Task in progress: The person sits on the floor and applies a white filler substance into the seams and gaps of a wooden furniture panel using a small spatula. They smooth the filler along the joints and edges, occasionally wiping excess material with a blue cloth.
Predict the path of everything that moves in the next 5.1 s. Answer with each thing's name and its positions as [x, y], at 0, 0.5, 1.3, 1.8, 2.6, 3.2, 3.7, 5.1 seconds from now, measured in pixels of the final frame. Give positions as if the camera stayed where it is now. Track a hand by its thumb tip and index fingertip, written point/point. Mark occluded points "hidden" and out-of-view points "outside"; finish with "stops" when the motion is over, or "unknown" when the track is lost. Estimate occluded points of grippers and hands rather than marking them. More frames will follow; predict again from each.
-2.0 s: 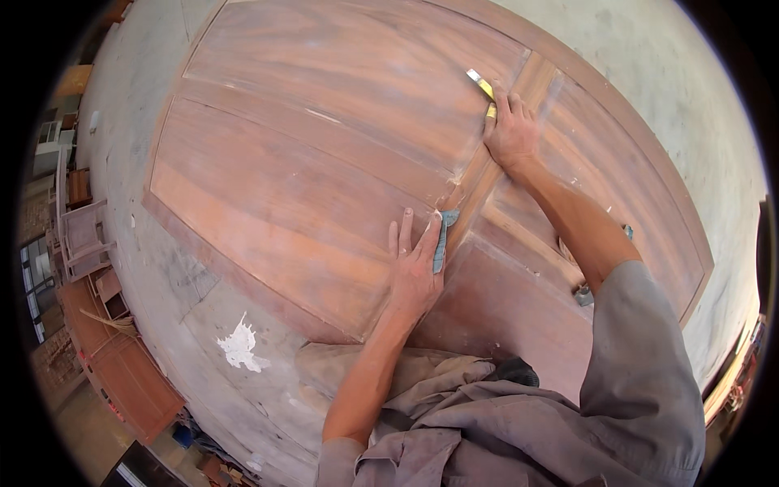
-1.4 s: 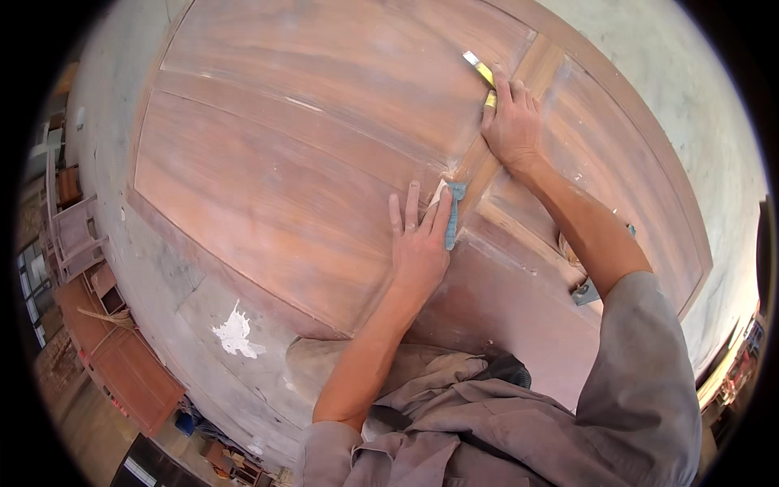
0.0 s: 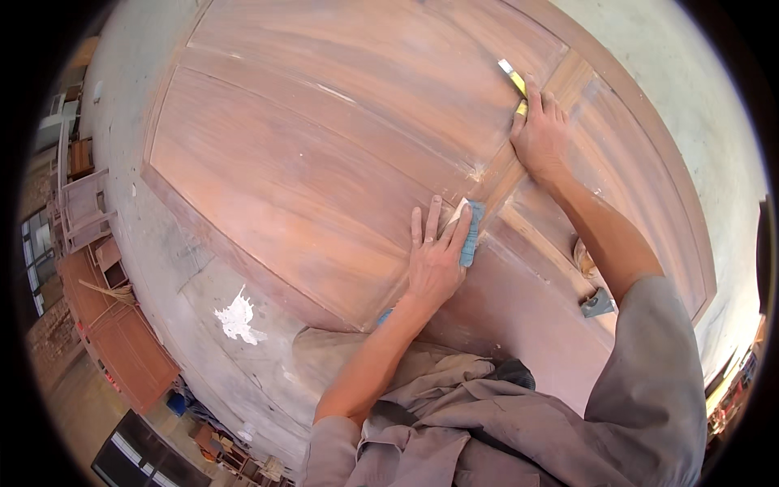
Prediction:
folded blue-grey sandpaper with white backing: [470, 231] [424, 195] [437, 221] [370, 335] [307, 346] [336, 320] [301, 270] [383, 326]
bright blue sandpaper piece: [383, 318] [383, 318] [383, 318] [383, 318] [383, 318] [362, 229] [359, 134] [363, 127]
small yellow-handled knife: [521, 108] [523, 110] [523, 105] [536, 94] [528, 91] [371, 214] [372, 118] [377, 111]
left hand: [457, 241]/[459, 206] [417, 204]/[417, 168] [428, 244]/[440, 207] [379, 346]/[360, 326] [317, 358]/[306, 345] [350, 332]/[325, 320] [325, 285]/[287, 273] [392, 332]/[363, 319]
right hand: [520, 111]/[527, 75] [521, 117]/[528, 81] [519, 103]/[526, 70] [530, 92]/[534, 63] [526, 91]/[524, 63] [374, 213]/[360, 207] [370, 117]/[359, 106] [373, 111]/[361, 100]

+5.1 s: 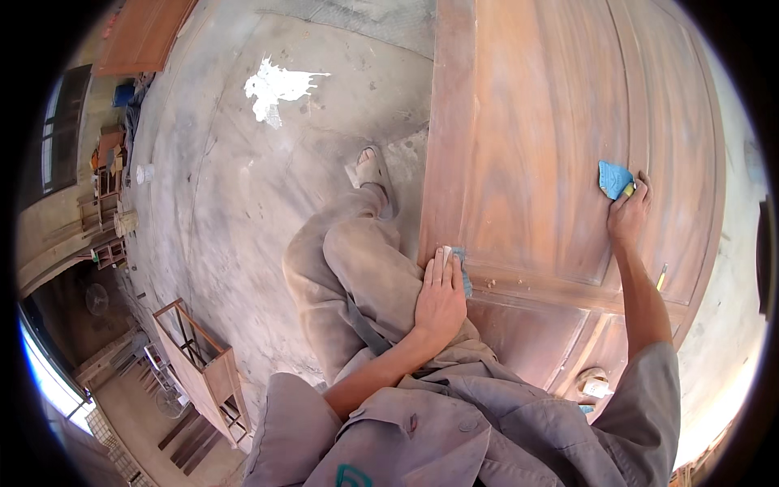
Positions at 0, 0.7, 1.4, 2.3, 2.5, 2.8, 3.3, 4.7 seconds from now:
folded blue-grey sandpaper with white backing: [459, 268] [449, 97] [467, 194] [497, 230] [515, 154] [527, 169] [546, 220] [599, 216]
bright blue sandpaper piece: [613, 179] [605, 185] [607, 187] [599, 177] [600, 174] [599, 173] [636, 181] [633, 178]
small yellow-handled knife: [629, 190] [622, 193] [626, 195] [620, 189] [621, 188] [619, 189] [652, 196] [651, 194]
left hand: [456, 279]/[453, 245] [454, 112]/[439, 82] [460, 186]/[482, 165] [480, 242]/[509, 229] [501, 190]/[524, 170] [519, 180]/[539, 160] [537, 232]/[559, 214] [585, 243]/[601, 224]
right hand: [629, 187]/[634, 175] [624, 195]/[629, 183] [628, 193]/[634, 182] [619, 190]/[629, 178] [620, 189]/[630, 179] [618, 190]/[628, 179] [654, 198]/[662, 189] [649, 199]/[659, 191]

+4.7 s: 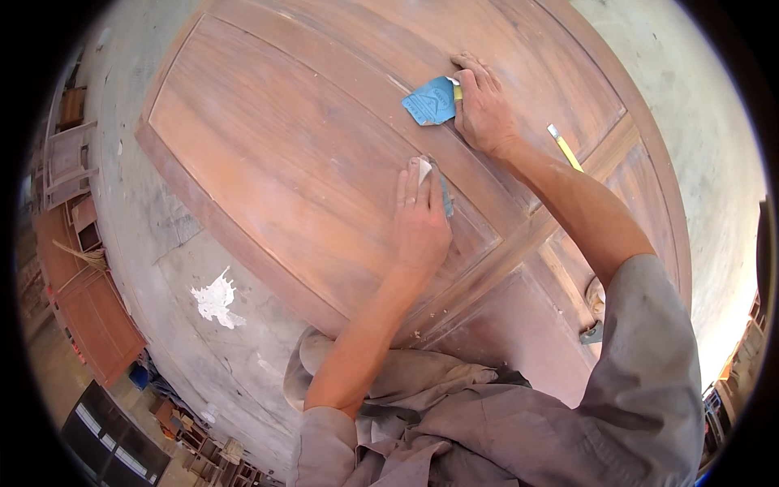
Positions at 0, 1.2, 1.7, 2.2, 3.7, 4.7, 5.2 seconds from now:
folded blue-grey sandpaper with white backing: [436, 185] [461, 224] [403, 188] [276, 125] [240, 193] [270, 240] [188, 184]
bright blue sandpaper piece: [430, 102] [436, 103] [443, 100] [443, 101] [447, 96] [462, 93] [451, 101]
small yellow-handled knife: [458, 91] [465, 97] [472, 93] [471, 93] [473, 88] [489, 88] [476, 94]
left hand: [451, 221]/[445, 189] [445, 243]/[457, 211] [383, 170]/[375, 138] [297, 143]/[278, 122] [262, 205]/[239, 190] [275, 245]/[254, 228] [195, 192]/[179, 183]
right hand: [462, 97]/[458, 79] [468, 99]/[464, 79] [473, 89]/[468, 77] [473, 92]/[466, 80] [477, 91]/[465, 74] [491, 89]/[481, 69] [480, 93]/[467, 74]

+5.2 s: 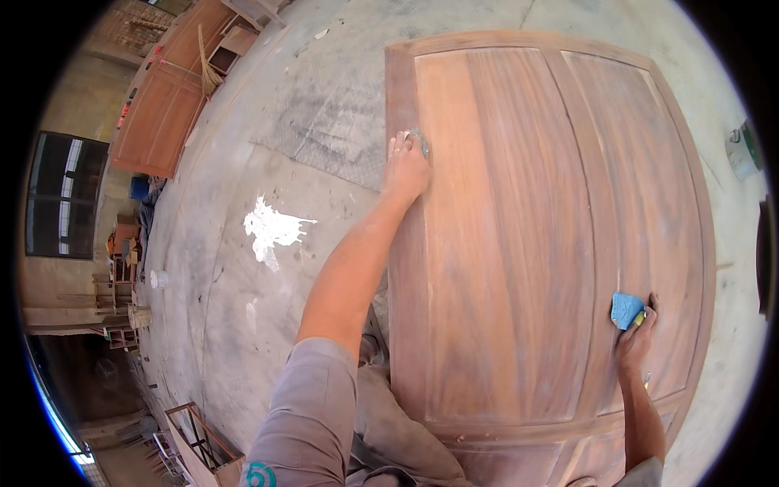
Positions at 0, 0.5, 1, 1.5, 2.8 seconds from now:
folded blue-grey sandpaper with white backing: [419, 145] [403, 172] [578, 208] [569, 347] [349, 340]
bright blue sandpaper piece: [626, 309] [627, 310] [625, 307] [621, 308] [656, 292]
small yellow-handled knife: [639, 318] [640, 319] [638, 316] [634, 316] [624, 331]
left hand: [418, 157]/[413, 134] [407, 197]/[400, 174] [577, 228]/[588, 202] [558, 361]/[576, 346] [335, 345]/[328, 318]
right hand: [641, 320]/[647, 302] [641, 321]/[646, 308] [640, 318]/[646, 305] [635, 320]/[641, 307] [620, 342]/[639, 334]

